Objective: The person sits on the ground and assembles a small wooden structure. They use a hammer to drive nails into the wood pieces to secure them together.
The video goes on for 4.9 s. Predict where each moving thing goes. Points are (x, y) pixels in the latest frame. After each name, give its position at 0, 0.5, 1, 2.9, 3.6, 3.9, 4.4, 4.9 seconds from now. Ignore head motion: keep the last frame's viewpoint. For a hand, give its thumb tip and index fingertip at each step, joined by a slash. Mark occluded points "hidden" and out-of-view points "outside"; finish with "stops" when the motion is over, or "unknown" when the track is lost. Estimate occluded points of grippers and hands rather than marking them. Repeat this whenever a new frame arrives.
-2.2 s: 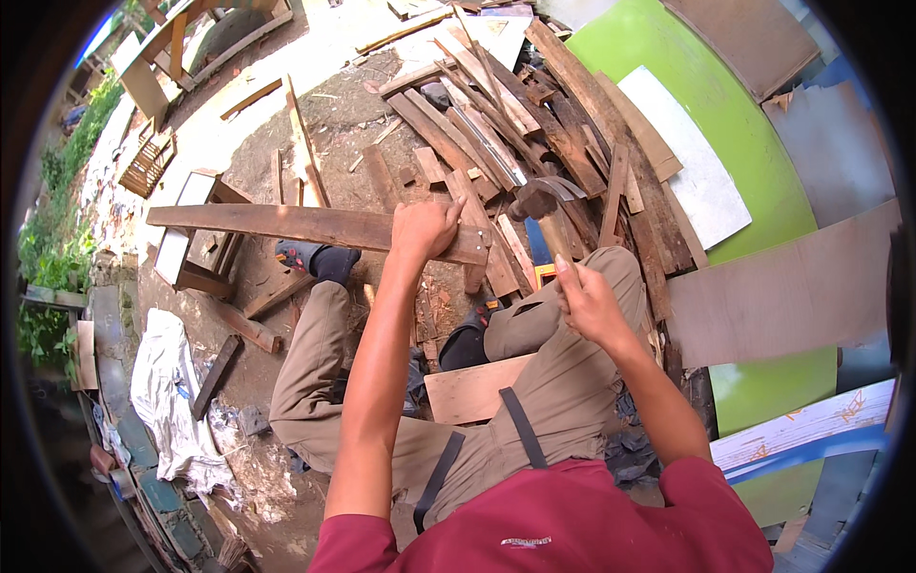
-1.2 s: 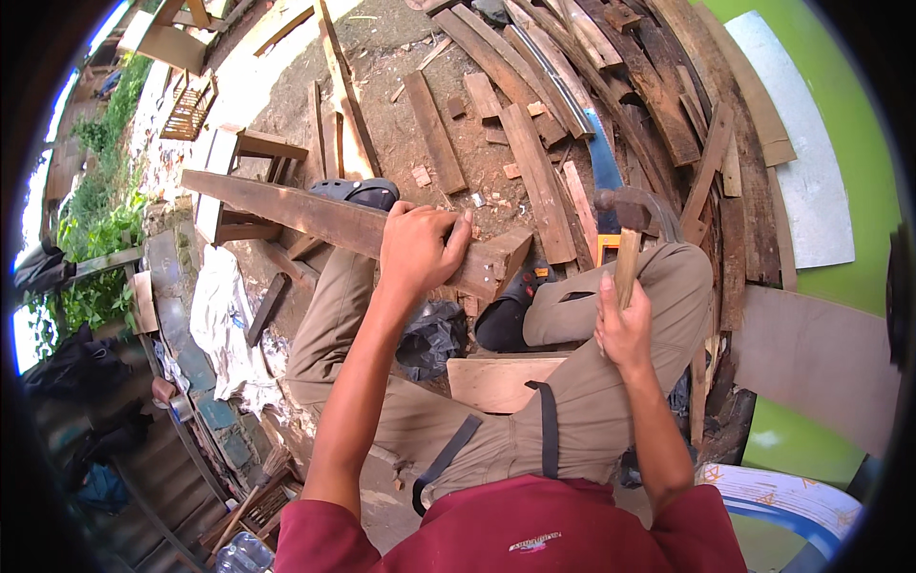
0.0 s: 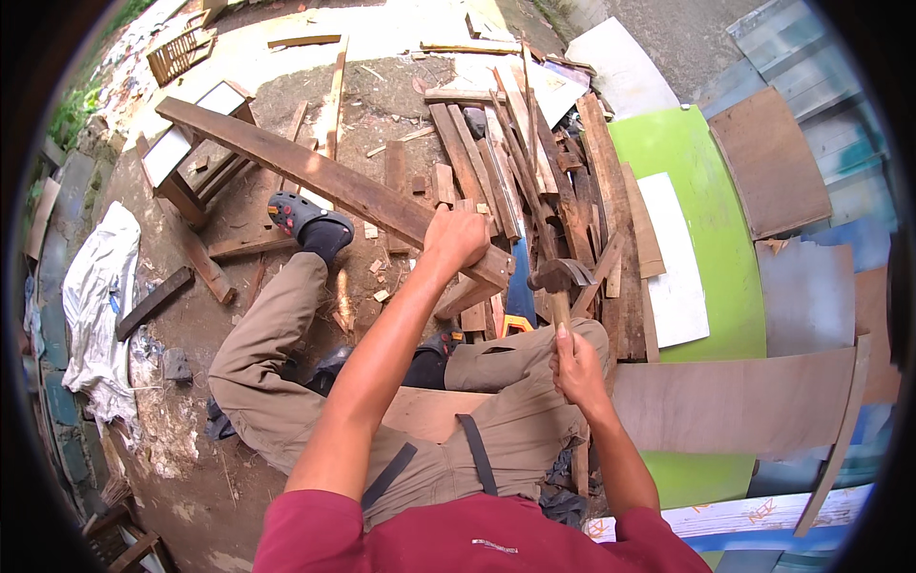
claw hammer with wooden handle: (560, 298) (601, 227) (564, 286) (545, 293) (528, 248) (528, 260) (516, 258) (520, 250)
long wooden beam with attached leg: (348, 188) (345, 190) (348, 189) (343, 193) (345, 196) (352, 196) (370, 208) (405, 211)
left hand: (491, 221)/(469, 238) (481, 218)/(466, 230) (481, 220)/(469, 231) (486, 226)/(470, 238) (480, 219)/(469, 218) (334, 268)/(339, 267) (348, 376)/(343, 377) (351, 355)/(345, 353)
right hand: (560, 324)/(558, 346) (602, 282)/(584, 309) (563, 318)/(556, 347) (543, 322)/(545, 343) (496, 269)/(504, 284) (501, 266)/(499, 282) (505, 267)/(497, 289) (521, 261)/(508, 282)

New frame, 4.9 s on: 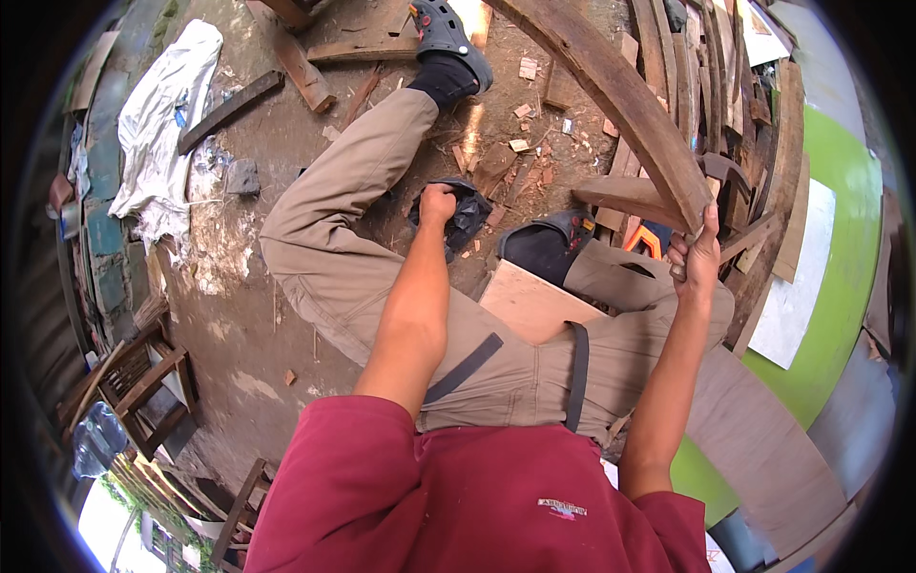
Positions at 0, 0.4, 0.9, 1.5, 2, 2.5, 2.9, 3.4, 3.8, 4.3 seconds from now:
claw hammer with wooden handle: (713, 186) (715, 188) (710, 190) (705, 189) (708, 191) (700, 188) (696, 183) (696, 183) (694, 178) (693, 174)
long wooden beam with attached leg: (598, 69) (598, 71) (515, 4) (525, 10) (569, 37) (612, 68) (598, 62) (578, 47) (568, 39) (558, 32)
small metal nail: hidden hidden hidden hidden hidden hidden hidden (423, 221) (466, 226) (607, 186)
left hand: (458, 196)/(451, 192) (457, 207)/(449, 206) (466, 194)/(455, 202) (469, 190)/(453, 189) (442, 197)/(434, 192) (428, 208)/(409, 201) (416, 228)/(410, 222) (421, 219)/(413, 229) (468, 231)/(463, 228) (603, 193)/(607, 177)
right hand: (713, 202)/(680, 208) (716, 209)/(689, 211) (713, 214)/(688, 213) (704, 205)/(676, 213) (692, 187)/(661, 201) (681, 177)/(656, 194) (682, 176)/(652, 188) stops

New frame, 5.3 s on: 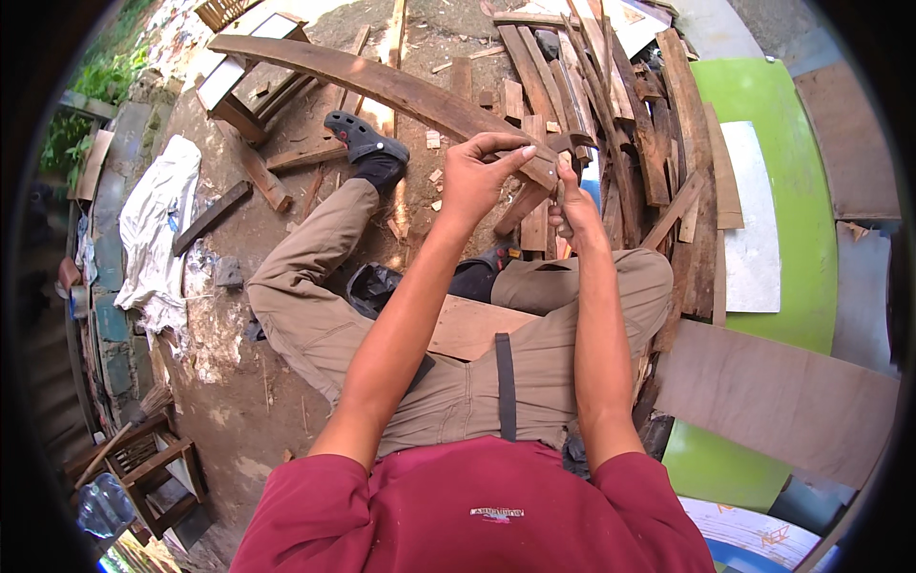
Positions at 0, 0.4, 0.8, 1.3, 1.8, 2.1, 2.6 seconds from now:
small metal nail: (540, 155) (548, 146) (548, 145) (543, 146) (540, 146) (541, 144) (522, 127)
left hand: (527, 150)/(524, 142) (542, 148)/(542, 139) (543, 149)/(544, 136) (539, 150)/(535, 136) (540, 152)/(537, 140) (539, 150)/(532, 140) (522, 129)/(528, 130)

